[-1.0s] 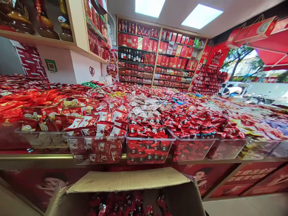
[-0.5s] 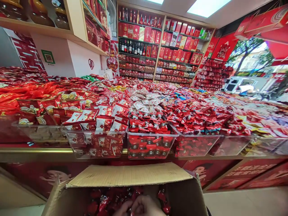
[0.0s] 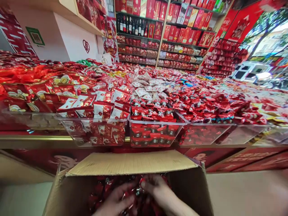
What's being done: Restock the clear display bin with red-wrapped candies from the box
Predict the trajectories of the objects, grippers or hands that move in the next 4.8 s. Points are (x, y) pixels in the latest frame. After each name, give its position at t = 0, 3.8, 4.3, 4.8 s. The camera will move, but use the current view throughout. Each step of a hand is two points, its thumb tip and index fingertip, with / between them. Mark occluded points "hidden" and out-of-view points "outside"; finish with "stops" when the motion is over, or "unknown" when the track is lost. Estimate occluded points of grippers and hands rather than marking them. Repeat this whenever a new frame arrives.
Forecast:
red-wrapped candy: (140, 185) (154, 106) hidden hidden
right hand: (140, 183)/(140, 185) (155, 110)/(151, 110) unknown

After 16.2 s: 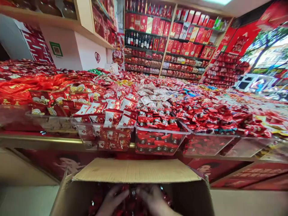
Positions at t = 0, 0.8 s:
left hand: (128, 194)/(131, 190) (133, 199)/(133, 193)
right hand: (138, 194)/(136, 196) outside

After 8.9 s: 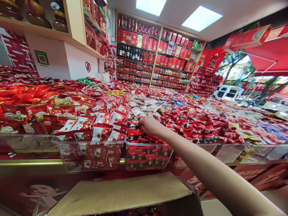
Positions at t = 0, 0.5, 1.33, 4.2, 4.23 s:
red-wrapped candy: hidden hidden outside (156, 125) (156, 125)
right hand: (143, 126)/(138, 126) outside outside (152, 120)/(153, 119) (152, 119)/(154, 119)

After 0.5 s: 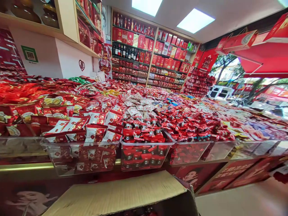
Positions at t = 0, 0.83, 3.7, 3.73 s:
red-wrapped candy: hidden outside (153, 125) (153, 125)
right hand: outside outside (149, 119)/(150, 119) (149, 119)/(151, 119)

